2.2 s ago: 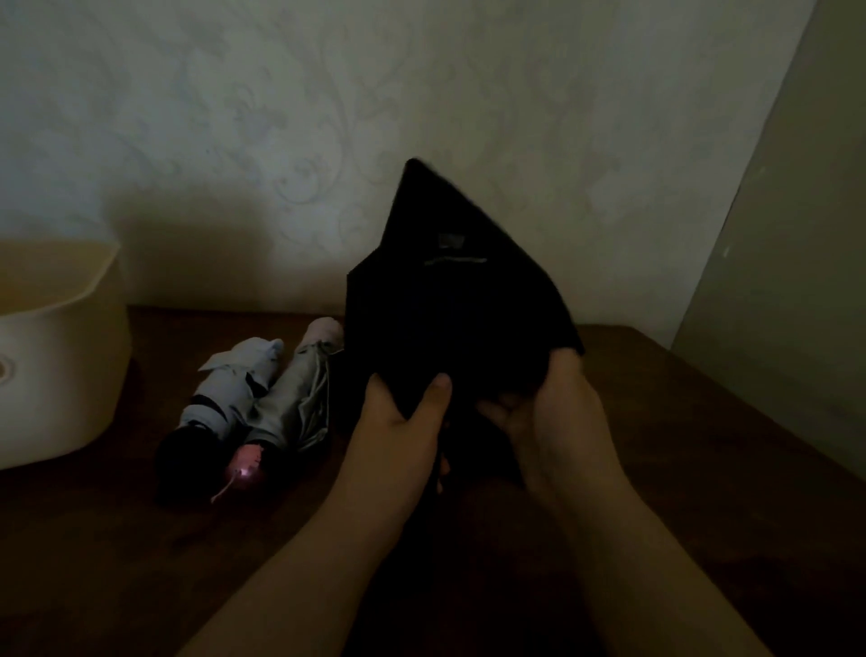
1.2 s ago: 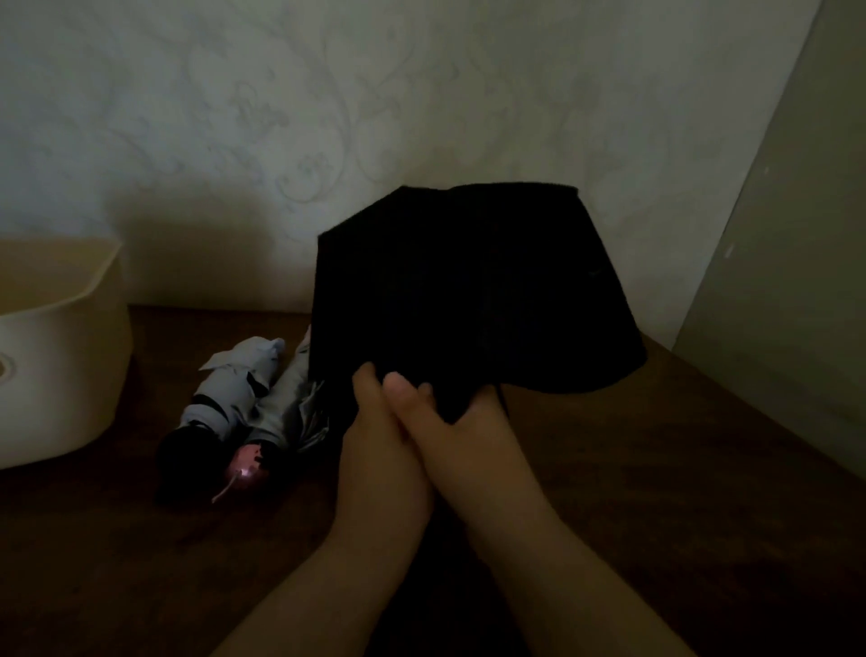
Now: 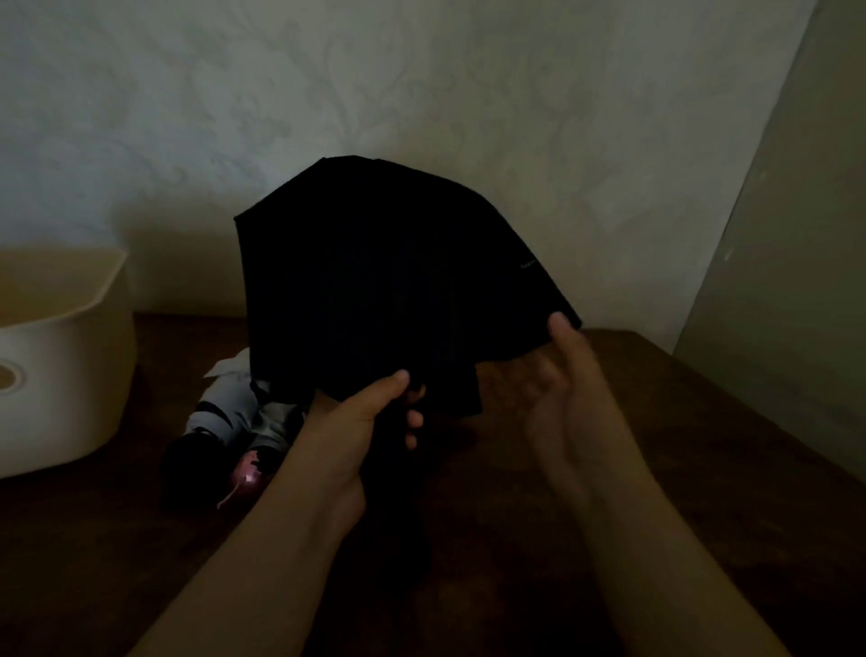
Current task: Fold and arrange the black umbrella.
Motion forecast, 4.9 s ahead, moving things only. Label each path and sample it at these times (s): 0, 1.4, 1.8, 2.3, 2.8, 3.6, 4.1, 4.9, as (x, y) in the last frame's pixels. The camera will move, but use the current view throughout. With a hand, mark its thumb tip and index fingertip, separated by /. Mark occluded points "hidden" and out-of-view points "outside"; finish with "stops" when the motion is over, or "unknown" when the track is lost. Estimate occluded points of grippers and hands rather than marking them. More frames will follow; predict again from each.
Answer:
black folding umbrella: (386, 312) (445, 327) (460, 331) (476, 357) (487, 361) (479, 354) (475, 352) (488, 356)
left hand: (412, 370)/(422, 378) (478, 421)/(468, 428) (456, 419)/(435, 428) (436, 363)/(469, 430) (434, 378)/(467, 418) (461, 402)/(453, 421) (454, 402)/(446, 419) (467, 411)/(453, 430)
right hand: (541, 322)/(514, 309) (466, 380)/(473, 382) (603, 245)/(624, 202) (644, 304)/(601, 312) (658, 302)/(621, 305) (643, 302)/(627, 299) (657, 300)/(652, 297) (686, 292)/(680, 302)

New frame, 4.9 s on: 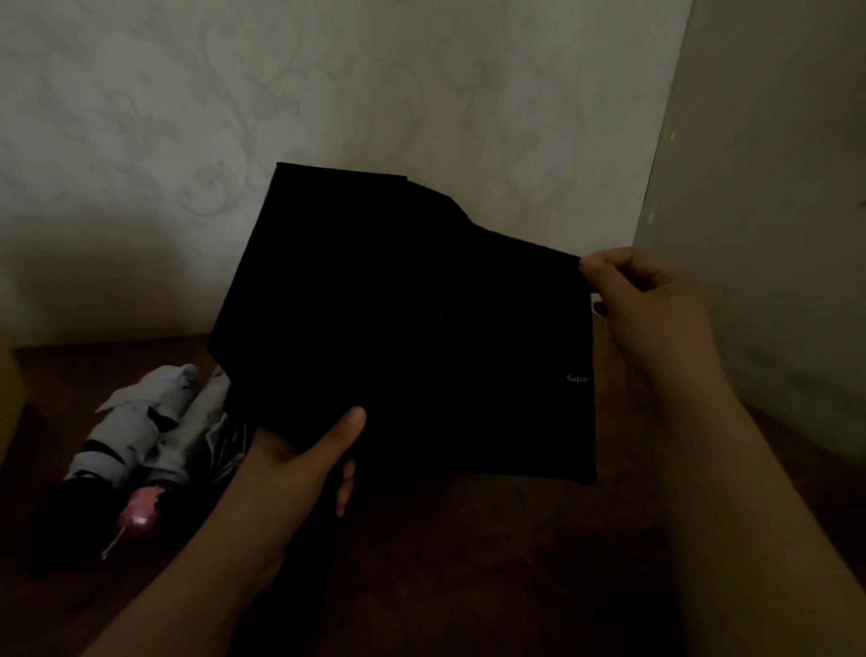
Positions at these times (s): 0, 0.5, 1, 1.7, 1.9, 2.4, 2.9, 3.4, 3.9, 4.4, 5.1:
black folding umbrella: (386, 350) (378, 339) (380, 338) (388, 345) (376, 344) (383, 348) (378, 348) (390, 351) (372, 342) (383, 348) (369, 340)
left hand: (366, 411)/(359, 432) (359, 403)/(356, 425) (356, 400)/(356, 426) (360, 410)/(353, 433) (352, 405)/(346, 426) (354, 410)/(350, 429) (348, 408)/(342, 427) (357, 413)/(346, 436) (351, 408)/(342, 429) (353, 409)/(347, 430) (347, 399)/(339, 430)
right hand: (581, 258)/(573, 270) (584, 249)/(575, 263) (601, 229)/(557, 246) (572, 274)/(556, 287) (570, 269)/(532, 284) (552, 282)/(534, 297) (553, 304)/(547, 308) (569, 295)/(567, 304) (560, 300)/(555, 311) (568, 280)/(558, 291) (537, 282)/(530, 289)

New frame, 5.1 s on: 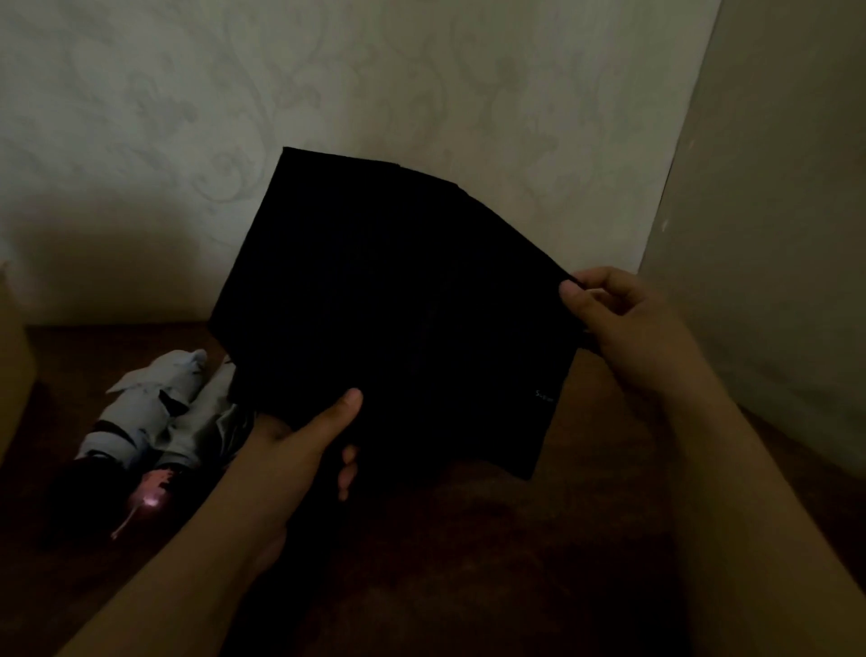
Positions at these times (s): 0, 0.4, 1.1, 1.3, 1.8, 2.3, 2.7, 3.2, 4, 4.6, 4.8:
black folding umbrella: (387, 333) (397, 336) (393, 333) (379, 328) (394, 334) (377, 323) (397, 325) (395, 333) (399, 345) (339, 329) (345, 315)
left hand: (364, 392)/(353, 422) (366, 397)/(360, 422) (366, 393)/(355, 426) (358, 386)/(348, 427) (372, 398)/(366, 424) (351, 381)/(349, 409) (373, 387)/(370, 417) (360, 364)/(395, 376) (375, 350)/(422, 386) (378, 364)/(394, 413) (402, 387)/(404, 421)
right hand: (557, 283)/(551, 289) (579, 282)/(572, 294) (619, 249)/(607, 230) (569, 263)/(544, 291) (528, 278)/(528, 295) (588, 257)/(559, 292) (579, 264)/(551, 287) (560, 277)/(560, 281) (537, 303)/(528, 338) (491, 256)/(502, 246) (368, 333)/(386, 314)

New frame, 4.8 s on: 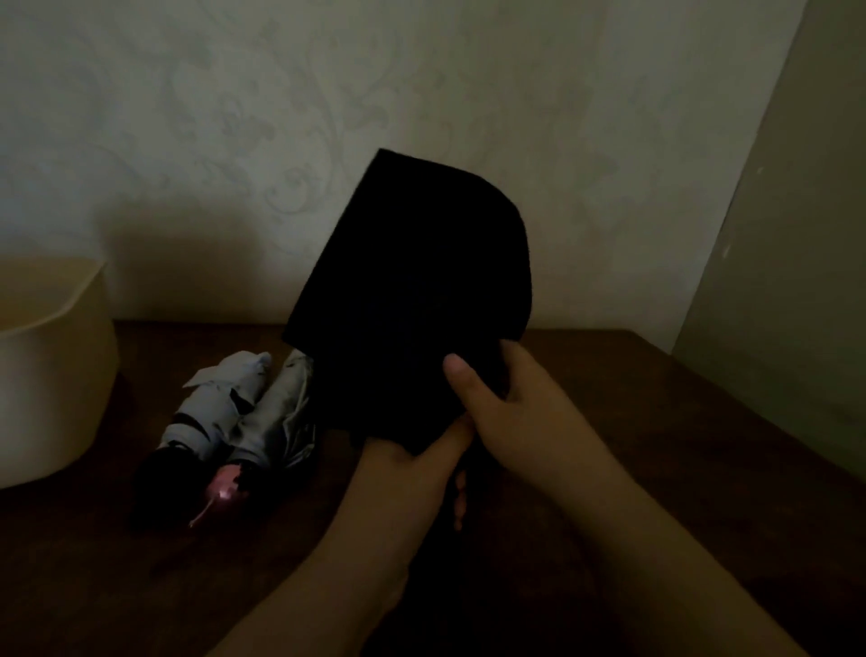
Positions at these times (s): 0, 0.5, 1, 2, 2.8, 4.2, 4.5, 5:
black folding umbrella: (419, 332) (396, 327) (420, 325) (403, 327) (482, 364) (469, 362) (485, 367) (459, 345)
left hand: (472, 406)/(471, 440) (464, 423)/(439, 387) (432, 370)/(445, 396) (392, 361)/(408, 384) (454, 431)/(441, 452) (440, 415)/(417, 406) (452, 422)/(429, 412) (433, 393)/(425, 384)
right hand: (443, 352)/(454, 333) (385, 401)/(444, 296) (497, 342)/(463, 326) (540, 321)/(501, 313) (624, 321)/(627, 301) (625, 304)/(606, 318) (679, 290)/(629, 311) (590, 330)/(567, 355)

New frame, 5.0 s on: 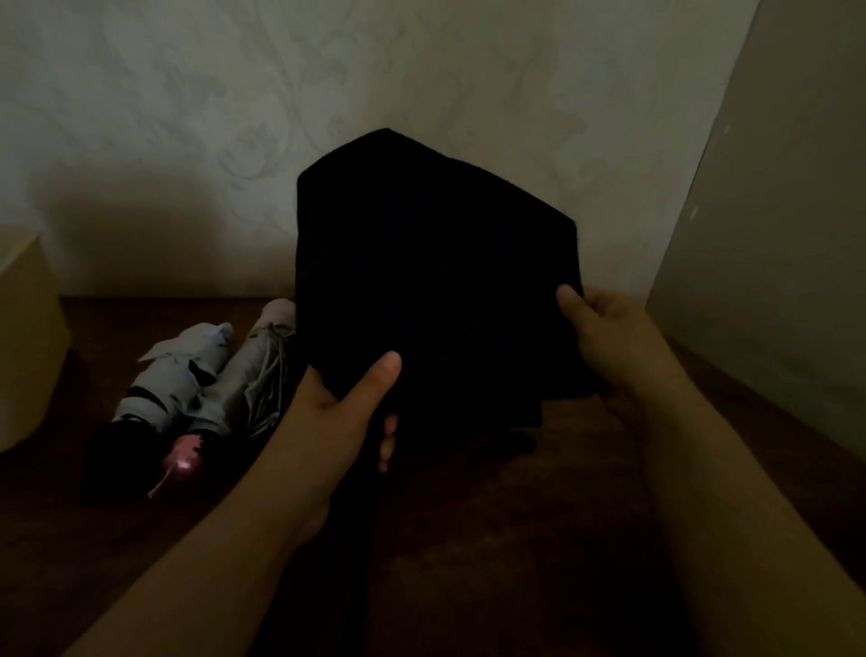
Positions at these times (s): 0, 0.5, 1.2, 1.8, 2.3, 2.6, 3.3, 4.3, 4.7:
black folding umbrella: (422, 305) (417, 313) (448, 314) (393, 321) (408, 315) (365, 282) (414, 313) (447, 331) (453, 335)
left hand: (394, 351)/(388, 345) (433, 364)/(413, 345) (458, 384)/(454, 385) (448, 397)/(449, 423) (412, 352)/(441, 379) (365, 332)/(393, 355) (412, 370)/(415, 405) (424, 379)/(420, 418) (417, 384)/(437, 410)
right hand: (554, 287)/(532, 313) (494, 241)/(517, 237) (463, 292)/(465, 279) (401, 344)/(445, 280) (543, 295)/(546, 291) (534, 325)/(533, 289) (603, 269)/(604, 235) (620, 279)/(607, 260) (616, 273)/(610, 272)

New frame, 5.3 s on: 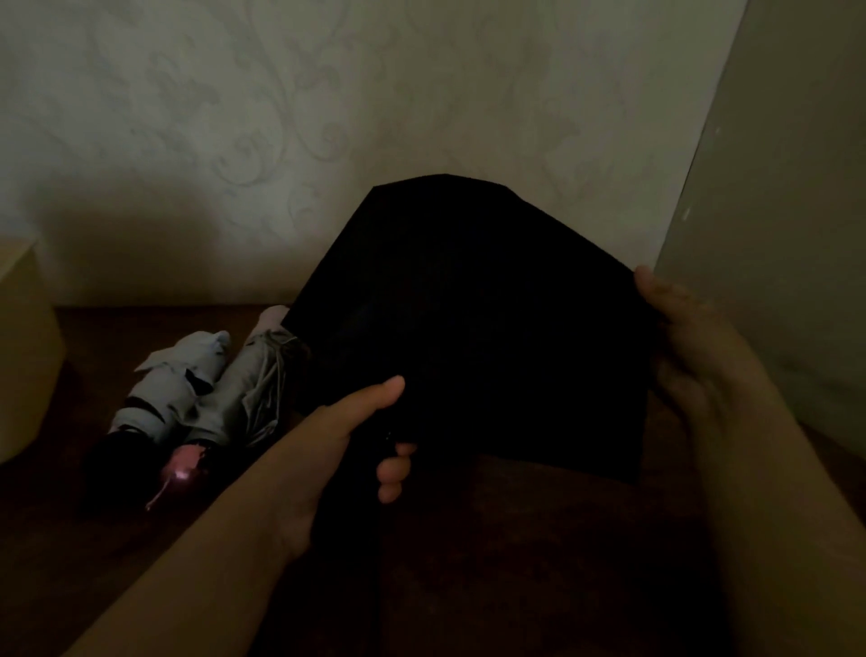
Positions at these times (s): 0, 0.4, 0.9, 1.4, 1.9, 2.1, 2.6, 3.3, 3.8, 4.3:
black folding umbrella: (453, 339) (446, 335) (397, 325) (408, 314) (396, 314) (372, 308) (398, 284) (359, 291) (444, 336) (436, 340)
left hand: (411, 387)/(420, 424) (412, 384)/(426, 420) (431, 374)/(437, 410) (346, 341)/(473, 408) (390, 353)/(431, 401) (403, 371)/(415, 407) (320, 319)/(423, 368) (357, 345)/(360, 371) (426, 401)/(415, 396) (416, 398)/(404, 392)
right hand: (623, 274)/(609, 278) (614, 279)/(598, 265) (570, 254)/(597, 225) (470, 297)/(448, 300) (446, 308)/(475, 284) (384, 328)/(434, 252) (521, 282)/(521, 277) (540, 321)/(531, 264) (608, 266)/(598, 250) (598, 304)/(581, 309)

